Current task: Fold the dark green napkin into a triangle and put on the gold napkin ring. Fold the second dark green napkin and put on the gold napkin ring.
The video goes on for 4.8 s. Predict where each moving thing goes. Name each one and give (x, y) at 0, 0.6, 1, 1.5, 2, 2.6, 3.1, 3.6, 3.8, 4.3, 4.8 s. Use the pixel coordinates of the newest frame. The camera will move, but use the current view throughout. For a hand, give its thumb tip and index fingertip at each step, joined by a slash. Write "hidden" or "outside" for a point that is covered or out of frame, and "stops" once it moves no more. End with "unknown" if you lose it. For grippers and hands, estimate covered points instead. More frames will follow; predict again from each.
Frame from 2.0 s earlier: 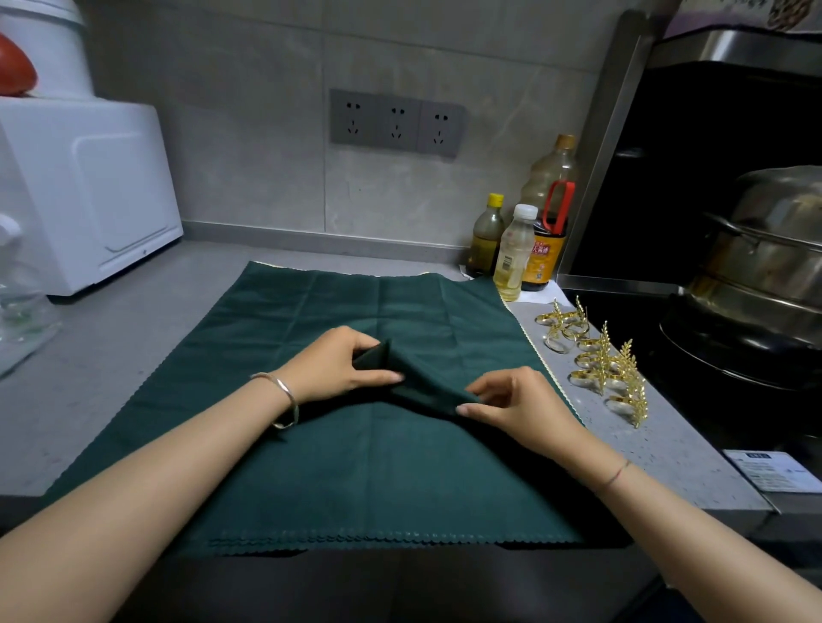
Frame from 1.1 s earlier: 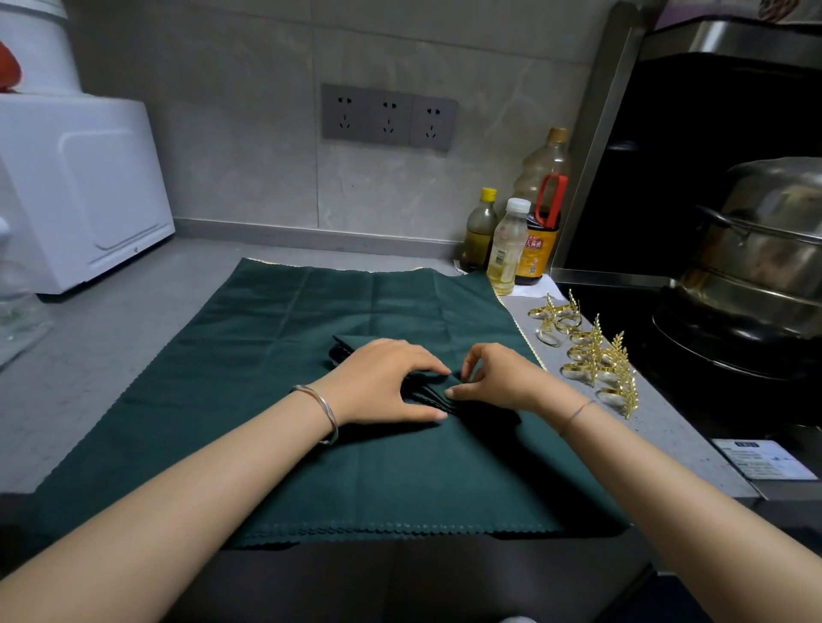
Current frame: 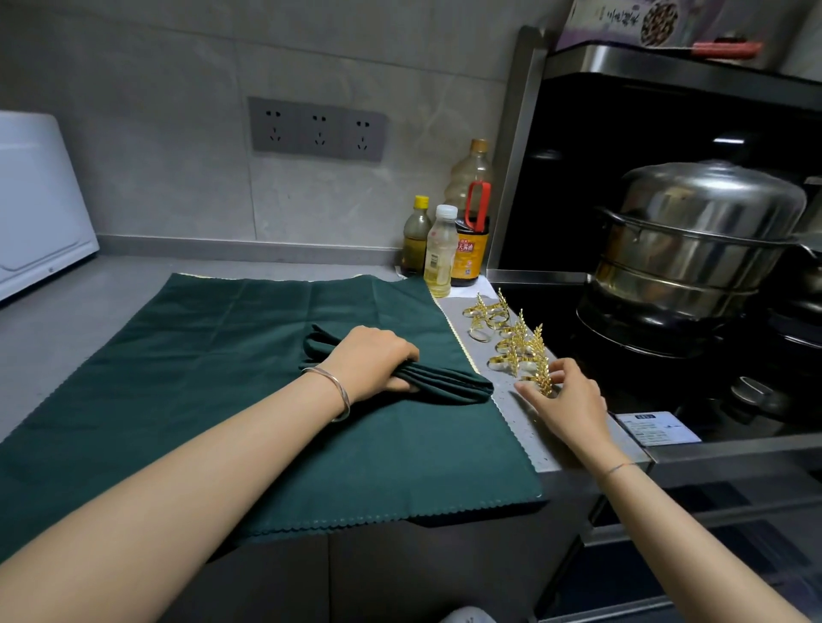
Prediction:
dark green napkin: (411, 374) (366, 374) (333, 384) (330, 378) (312, 373) (235, 246) (129, 235) (136, 248) stops
gold leaf napkin ring: (539, 378) (425, 382) (368, 390) (346, 375) (341, 376) (269, 257) (162, 240) (156, 251) stops
left hand: (423, 379)/(412, 355) (381, 382)/(368, 361) (351, 400)/(355, 362) (353, 387)/(358, 365) (284, 384)/(295, 315) (128, 292)/(116, 265) (142, 296)/(131, 280) (141, 292)/(132, 279) (141, 286)/(127, 273) (240, 383)/(234, 337) (246, 544)/(267, 425)
right hand: (516, 381)/(546, 371) (412, 398)/(416, 364) (379, 404)/(383, 382) (384, 381)/(389, 375) (354, 407)/(364, 365) (254, 275)/(269, 262) (147, 244)/(163, 244) (168, 245)/(183, 230) (215, 267)/(227, 253) (279, 365)/(304, 332) (298, 552)/(293, 442)

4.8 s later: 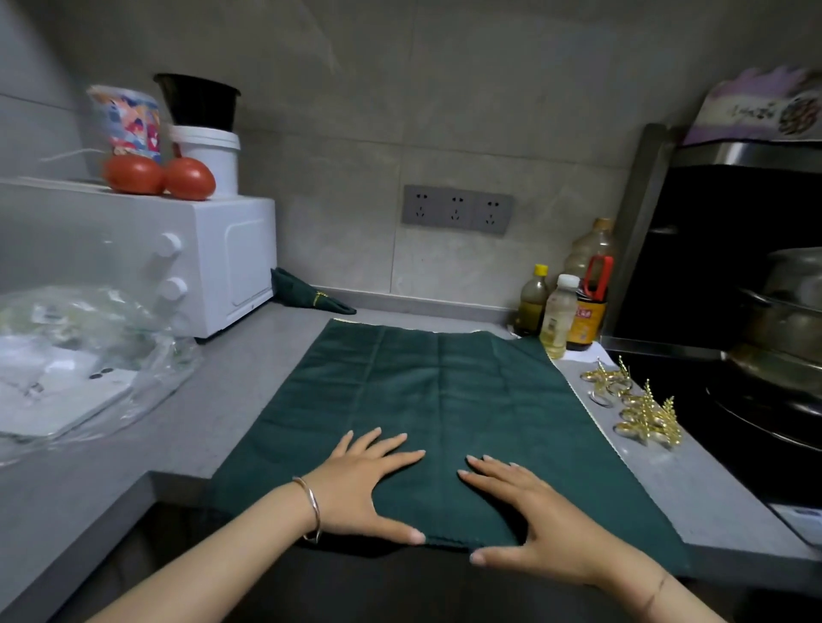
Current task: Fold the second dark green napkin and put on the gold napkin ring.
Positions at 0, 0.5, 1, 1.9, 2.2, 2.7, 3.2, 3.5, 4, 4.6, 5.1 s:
left hand: (421, 541)/(426, 448) (414, 517)/(423, 456) (364, 431)/(339, 453) (370, 365)/(357, 364) (376, 354)/(367, 352) (389, 359)/(393, 337) (418, 427)/(413, 439) (420, 441)/(423, 442) (414, 418)/(411, 394) (367, 406)/(350, 381) (352, 401)/(339, 378)
right hand: (468, 556)/(454, 464) (485, 513)/(464, 489) (521, 467)/(564, 483) (501, 379)/(512, 382) (499, 377)/(509, 377) (493, 375)/(495, 361) (478, 447)/(464, 446) (492, 458)/(474, 450) (429, 415)/(427, 395) (519, 426)/(526, 403) (484, 404)/(496, 386)

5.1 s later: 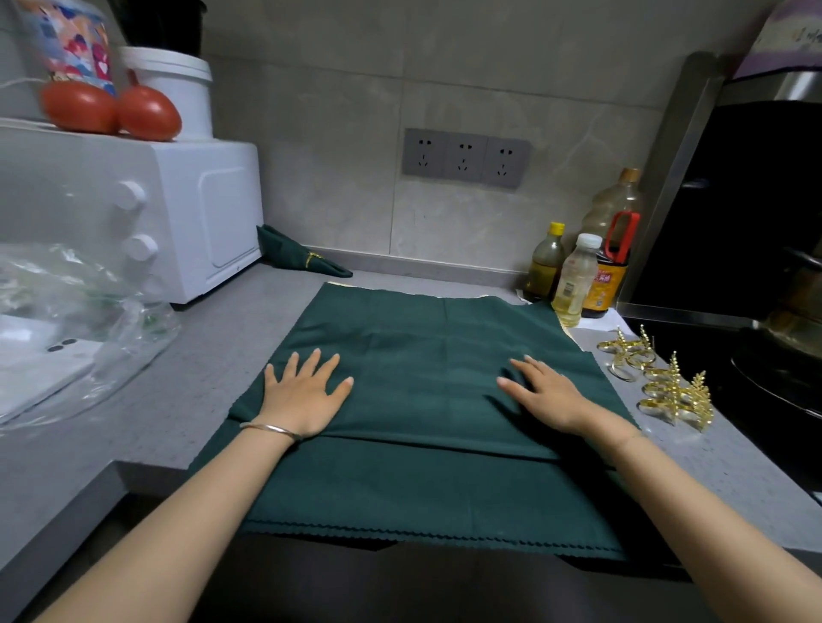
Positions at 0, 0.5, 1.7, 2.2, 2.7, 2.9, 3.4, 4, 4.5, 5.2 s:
dark green napkin: (441, 394) (428, 395) (446, 396) (449, 392) (449, 392) (446, 390) (449, 389) (449, 389) (449, 389) (458, 393)
left hand: (350, 378)/(336, 351) (349, 376)/(335, 348) (320, 403)/(313, 365) (322, 402)/(322, 370) (369, 379)/(363, 356) (373, 380)/(367, 355) (374, 381)/(367, 352) (400, 380)/(378, 349) (428, 381)/(393, 351) (459, 395)/(446, 363)
right hand: (498, 381)/(510, 360) (400, 327)/(424, 330) (441, 412)/(431, 406) (444, 428)/(428, 420) (437, 439)/(428, 433) (430, 416)/(441, 430) (392, 374)/(387, 351) (461, 343)/(474, 325) (463, 347)/(490, 341) (516, 383)/(520, 387)

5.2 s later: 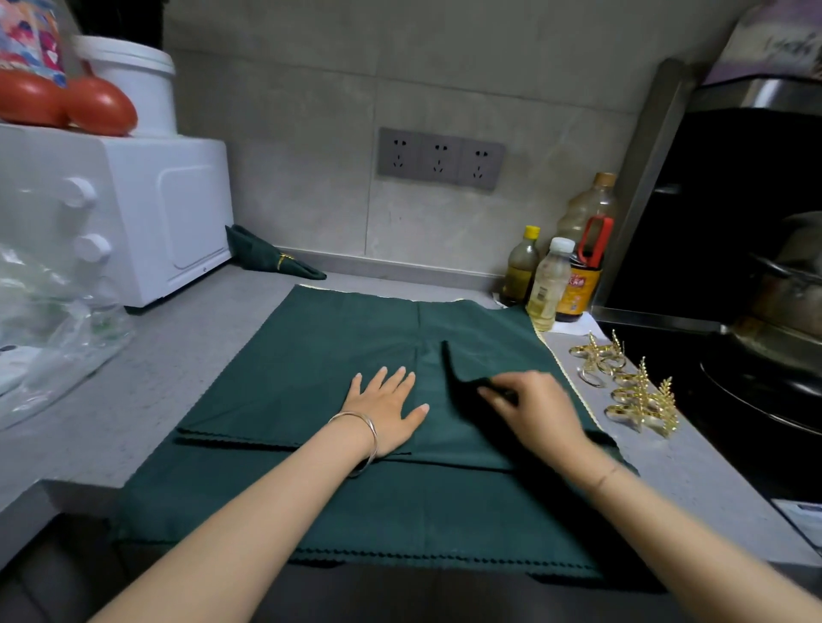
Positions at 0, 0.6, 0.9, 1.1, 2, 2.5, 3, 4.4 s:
dark green napkin: (419, 401) (416, 399) (416, 399) (417, 401) (417, 401) (417, 401) (417, 401) (398, 397)
left hand: (423, 402)/(412, 369) (416, 396)/(422, 369) (415, 397)/(423, 372) (416, 399)/(421, 373) (419, 402)/(421, 374) (422, 422)/(413, 386) (424, 488)/(436, 433) (420, 495)/(428, 442)
right hand: (479, 390)/(484, 394) (434, 440)/(419, 413) (420, 449)/(415, 414) (440, 417)/(426, 397) (522, 430)/(521, 395) (496, 456)/(478, 419) (471, 467)/(452, 426) (433, 332)/(434, 336)

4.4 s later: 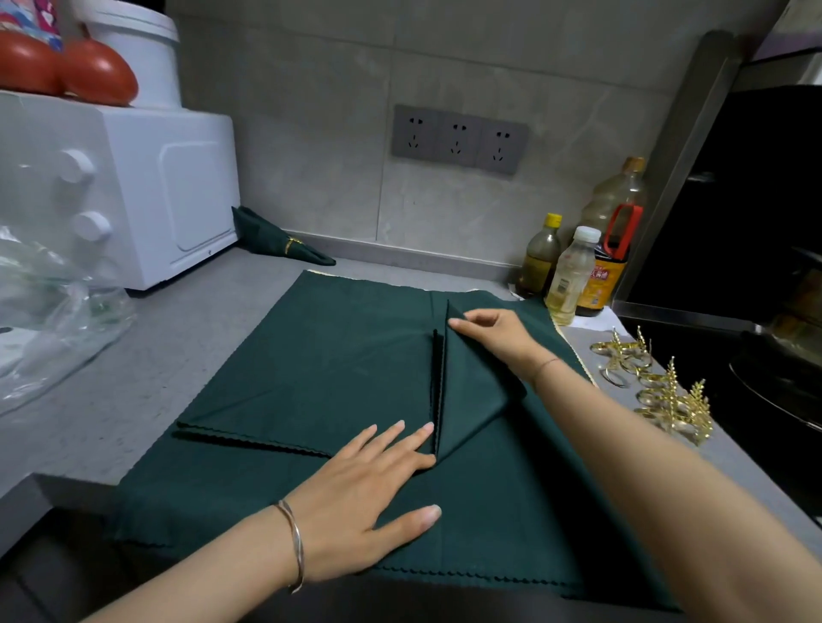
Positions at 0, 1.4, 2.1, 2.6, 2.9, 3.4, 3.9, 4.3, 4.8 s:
dark green napkin: (411, 392) (405, 402) (405, 402) (405, 402) (400, 402) (412, 421) (424, 427) (434, 400) (448, 394)
left hand: (439, 507)/(445, 446) (460, 525)/(456, 434) (470, 537)/(455, 435) (424, 502)/(411, 427) (412, 488)/(413, 427) (331, 408)/(373, 401) (368, 402)/(372, 431) (383, 395)/(365, 400) (399, 373)/(381, 386)
right hand: (450, 325)/(451, 329) (479, 473)/(449, 430) (521, 411)/(503, 386) (433, 470)/(419, 434) (421, 467)/(415, 456) (503, 455)/(496, 454) (506, 468)/(499, 463) (502, 454)/(510, 446) (502, 370)/(503, 354)

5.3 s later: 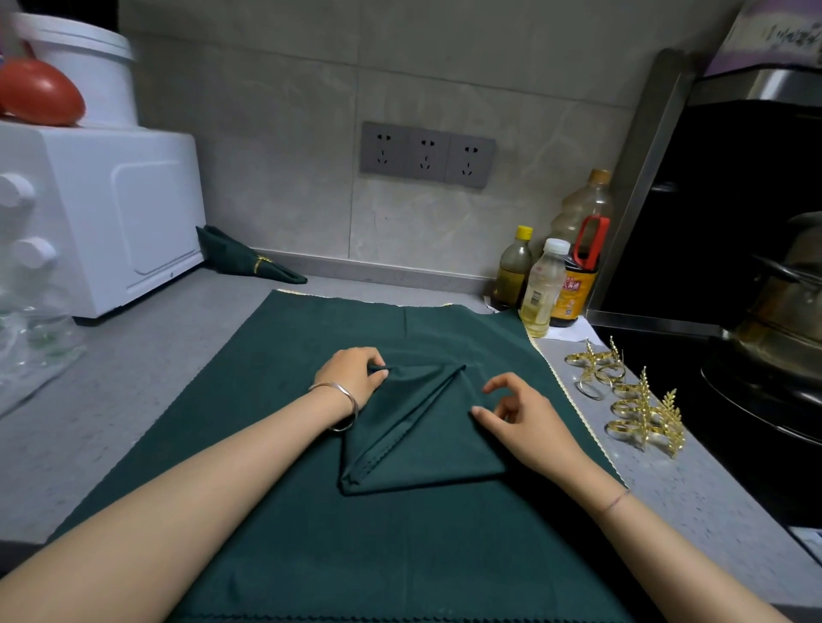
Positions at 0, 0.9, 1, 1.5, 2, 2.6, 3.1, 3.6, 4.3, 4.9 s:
dark green napkin: (417, 424) (419, 421) (419, 421) (416, 421) (416, 421) (421, 419) (412, 409) (414, 409) (444, 441) (461, 448)
left hand: (385, 367)/(381, 370) (405, 437)/(393, 395) (398, 432)/(391, 393) (395, 426)/(391, 389) (403, 432)/(410, 397) (394, 428)/(413, 399) (414, 431)/(419, 405) (399, 396)/(397, 371) (395, 403)/(380, 391) (446, 422)/(449, 389)
right hand: (468, 408)/(482, 397) (474, 388)/(478, 381) (472, 383)/(475, 379) (429, 410)/(420, 380) (445, 386)/(445, 361) (494, 451)/(470, 434) (459, 403)/(472, 413) (449, 406)/(466, 412) (454, 400)/(478, 388) (460, 399)/(473, 393)

